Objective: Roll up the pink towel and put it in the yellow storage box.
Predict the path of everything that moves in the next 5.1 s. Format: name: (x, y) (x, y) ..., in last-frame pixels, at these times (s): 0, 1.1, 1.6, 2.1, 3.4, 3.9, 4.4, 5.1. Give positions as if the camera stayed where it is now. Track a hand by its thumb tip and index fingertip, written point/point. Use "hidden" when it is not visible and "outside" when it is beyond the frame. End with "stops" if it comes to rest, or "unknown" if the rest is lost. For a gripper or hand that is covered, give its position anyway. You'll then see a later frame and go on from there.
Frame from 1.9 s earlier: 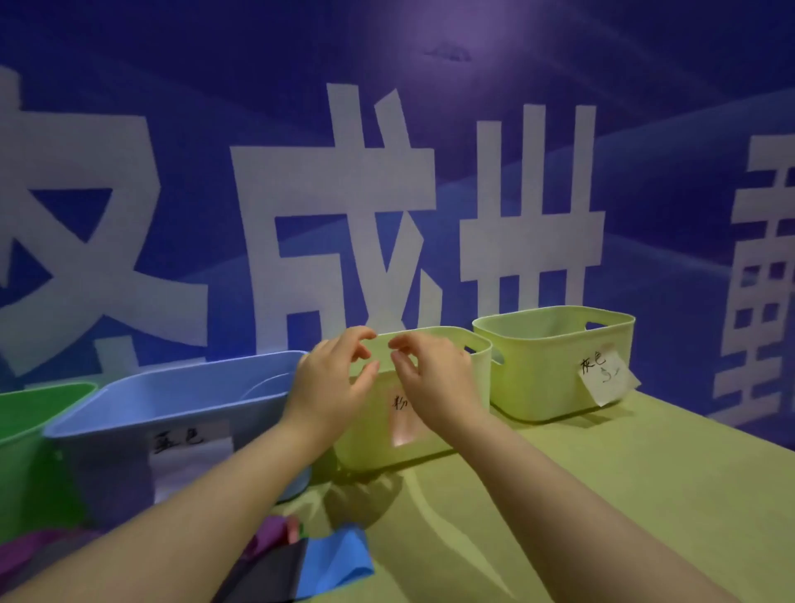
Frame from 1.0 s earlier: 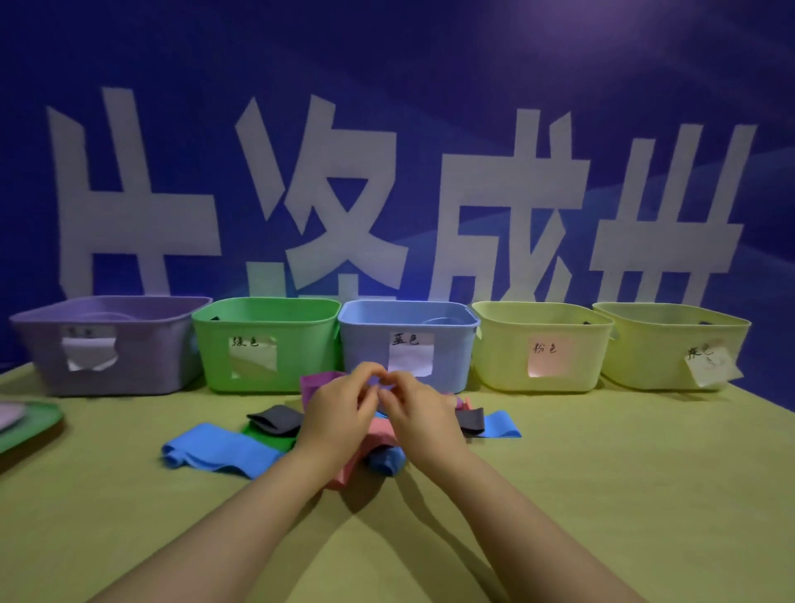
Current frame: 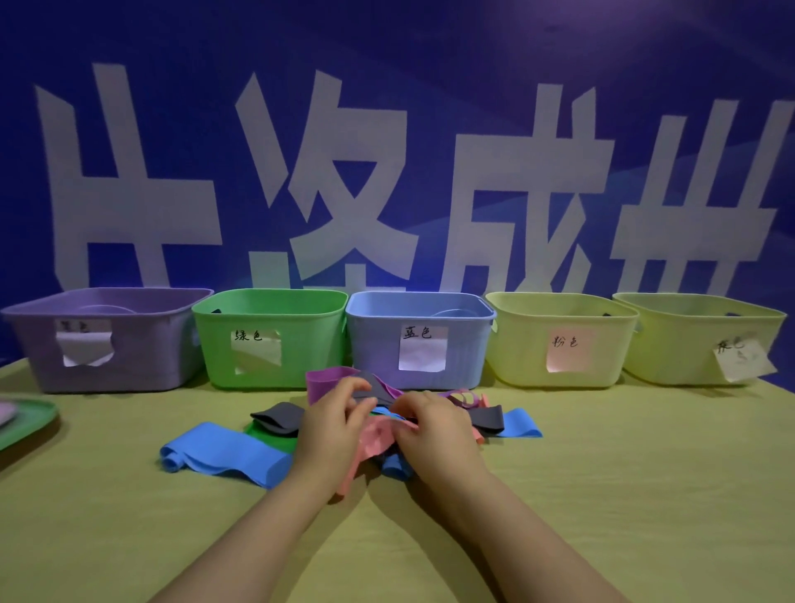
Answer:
pink towel strip: (376, 435) (404, 419) (402, 414) (396, 420) (395, 425) (400, 429) (401, 427) (413, 423)
left hand: (369, 395)/(371, 387) (405, 389)/(402, 387) (408, 408)/(412, 376) (396, 387)/(401, 369) (398, 387)/(400, 386) (397, 381)/(399, 389) (390, 377)/(395, 394) (398, 383)/(403, 376)
right hand: (391, 413)/(385, 404) (408, 387)/(406, 388) (399, 406)/(396, 384) (401, 393)/(401, 383) (398, 379)/(394, 388) (393, 383)/(398, 388) (394, 383)/(397, 369) (400, 378)/(402, 379)

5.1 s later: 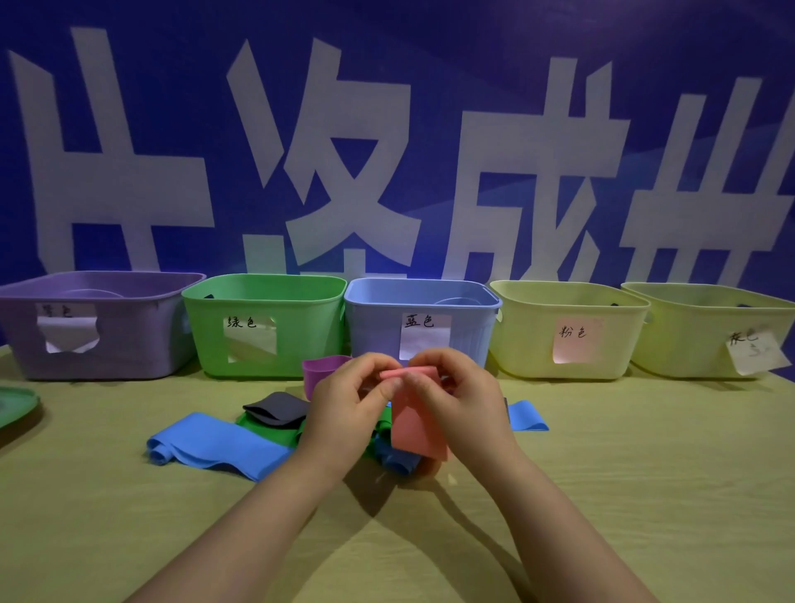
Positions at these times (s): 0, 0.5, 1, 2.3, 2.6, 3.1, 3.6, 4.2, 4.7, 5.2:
pink towel strip: (416, 416) (403, 419) (407, 427) (402, 427) (402, 418) (405, 410) (409, 403) (413, 399) (402, 367) (391, 373)

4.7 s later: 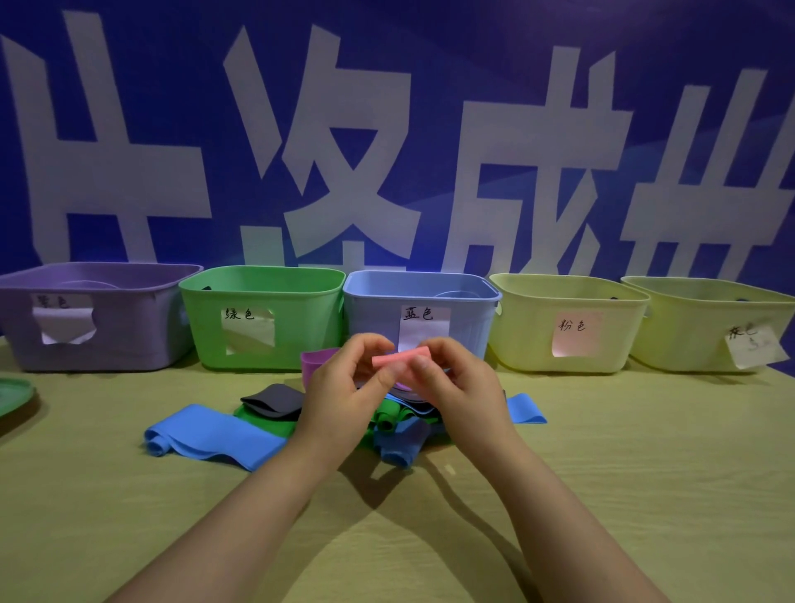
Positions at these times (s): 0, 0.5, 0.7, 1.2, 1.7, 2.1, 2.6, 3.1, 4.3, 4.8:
pink towel strip: (401, 358) (391, 364) (395, 366) (406, 359) (428, 426) (421, 410) (425, 419) (427, 420) (418, 422) (419, 424)
left hand: (404, 361)/(399, 353) (405, 361)/(406, 365) (410, 370)/(406, 361) (413, 362)/(408, 360) (402, 359)/(407, 359) (395, 348)/(406, 347) (392, 362)/(402, 340) (397, 355)/(406, 347) (404, 360)/(406, 358) (405, 363)/(407, 368)
right hand: (411, 354)/(406, 355) (404, 358)/(400, 359) (409, 353)/(402, 362) (402, 359)/(400, 364) (397, 357)/(400, 348) (408, 355)/(409, 352) (422, 341)/(416, 345) (413, 358)/(417, 344) (410, 352)/(417, 360) (417, 344)/(422, 379)

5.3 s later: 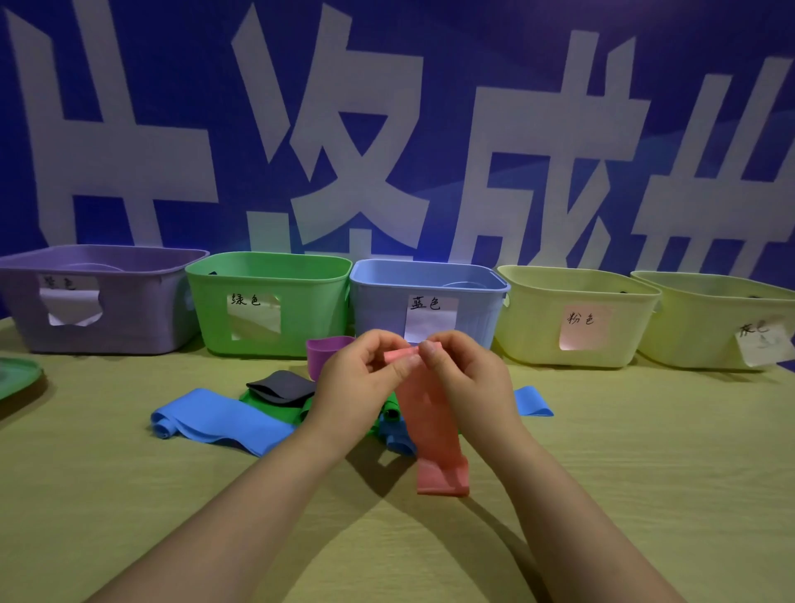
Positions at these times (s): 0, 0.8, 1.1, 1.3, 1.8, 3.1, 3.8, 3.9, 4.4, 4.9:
pink towel strip: (430, 416) (419, 412) (428, 410) (423, 411) (419, 403) (403, 380) (401, 379) (404, 372) stops
left hand: (417, 356)/(415, 353) (409, 357)/(404, 344) (408, 342)/(411, 358) (401, 339)/(411, 358) (414, 353)/(415, 349) (410, 349)/(402, 343) (414, 341)/(404, 338) (419, 347)/(404, 334) (415, 349)/(403, 346) (407, 343)/(395, 351)
right hand: (418, 340)/(416, 354) (416, 345)/(415, 338) (421, 338)/(421, 349) (417, 343)/(418, 327) (415, 343)/(415, 347) (415, 343)/(415, 327) (410, 349)/(412, 337) (416, 346)/(415, 340) (413, 347)/(412, 339) (410, 346)/(407, 327)

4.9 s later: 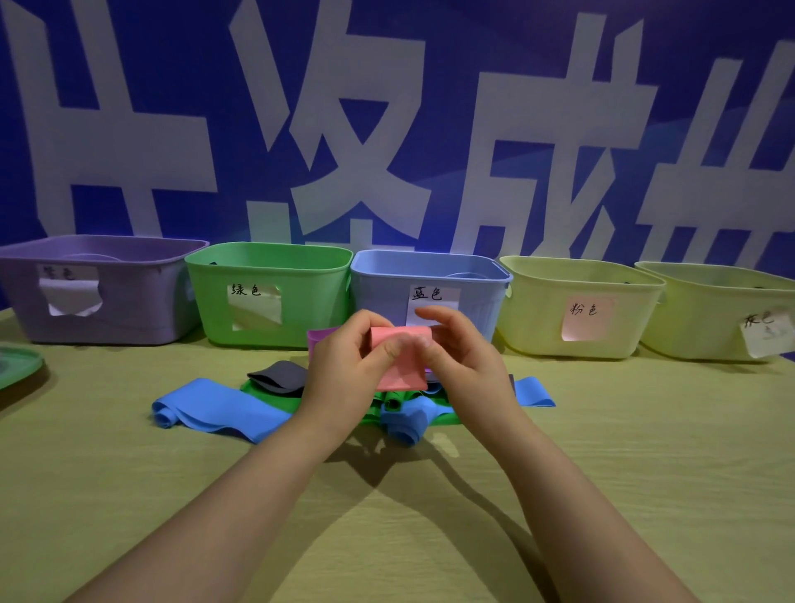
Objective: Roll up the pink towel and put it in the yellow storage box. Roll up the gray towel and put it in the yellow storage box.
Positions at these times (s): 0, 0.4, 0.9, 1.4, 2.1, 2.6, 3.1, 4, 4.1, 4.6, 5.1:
pink towel strip: (401, 357) (412, 341) (407, 332) (402, 346) (470, 327) (626, 312) (595, 267) hidden hidden hidden hidden
left hand: (408, 333)/(397, 341) (426, 343)/(409, 319) (412, 324)/(395, 343) (422, 339)/(411, 345) (468, 337)/(472, 326) (629, 313)/(623, 308) (597, 267)/(589, 258) (554, 320)/(536, 337) (517, 332)/(503, 334) (372, 326)/(369, 350) (399, 360)/(403, 355)
right hand: (411, 335)/(408, 316) (422, 332)/(414, 333) (408, 336)/(411, 326) (418, 327)/(411, 359) (468, 331)/(473, 319) (630, 307)/(615, 304) (595, 262)/(595, 258) (543, 317)/(526, 329) (504, 328)/(489, 341) (378, 326)/(367, 331) (410, 345)/(404, 359)

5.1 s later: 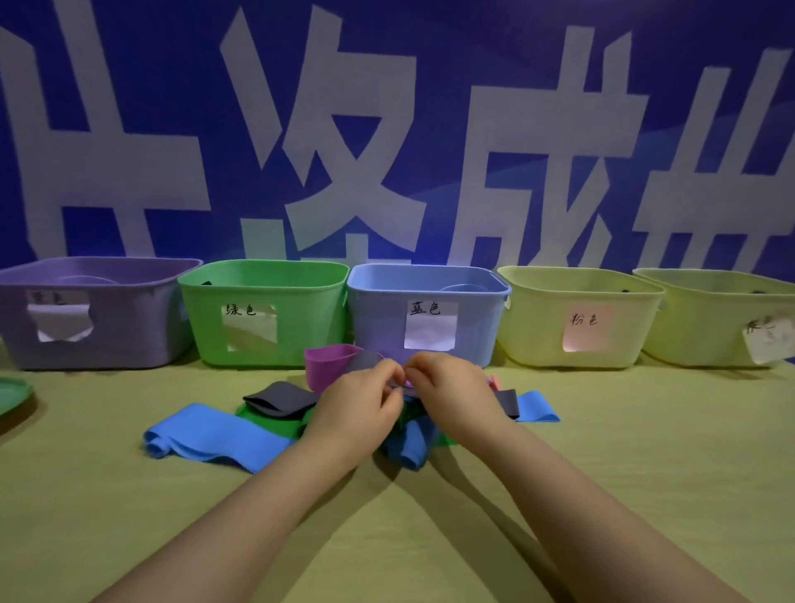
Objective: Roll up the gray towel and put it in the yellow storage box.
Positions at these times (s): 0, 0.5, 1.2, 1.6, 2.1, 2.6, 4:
gray towel strip: (504, 403) (433, 394) (410, 385) (411, 396) (410, 372) (407, 372) (411, 397)
left hand: (398, 380)/(402, 374) (395, 389)/(401, 378) (412, 397)/(405, 351) (388, 388)/(388, 381) (399, 389)/(393, 342) (402, 374)/(401, 342) (411, 382)/(403, 381)
right hand: (409, 364)/(403, 378) (473, 407)/(438, 385) (425, 365)/(411, 355) (380, 423)/(380, 374) (415, 374)/(413, 350) (410, 370)/(408, 348) (408, 366)/(406, 370)

